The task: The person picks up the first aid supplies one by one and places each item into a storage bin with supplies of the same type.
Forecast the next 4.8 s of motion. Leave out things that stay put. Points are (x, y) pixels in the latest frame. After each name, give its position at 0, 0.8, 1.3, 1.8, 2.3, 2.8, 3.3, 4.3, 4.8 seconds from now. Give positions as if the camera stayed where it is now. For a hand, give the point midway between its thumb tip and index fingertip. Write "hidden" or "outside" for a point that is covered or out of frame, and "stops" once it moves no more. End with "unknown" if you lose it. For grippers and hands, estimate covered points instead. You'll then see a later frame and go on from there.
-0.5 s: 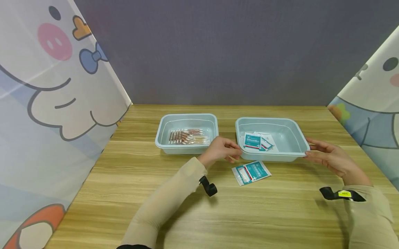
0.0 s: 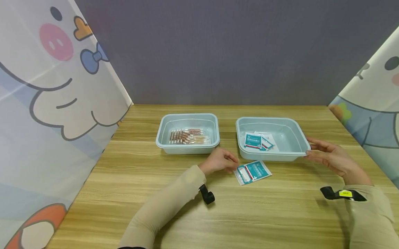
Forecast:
teal and white wipe packets: (252, 172) (254, 173) (252, 176) (251, 177) (247, 178) (256, 170) (264, 152) (267, 134) (259, 135)
left hand: (239, 167) (238, 178) (237, 176) (236, 176) (235, 175) (241, 166) (249, 150) (257, 132) (254, 134)

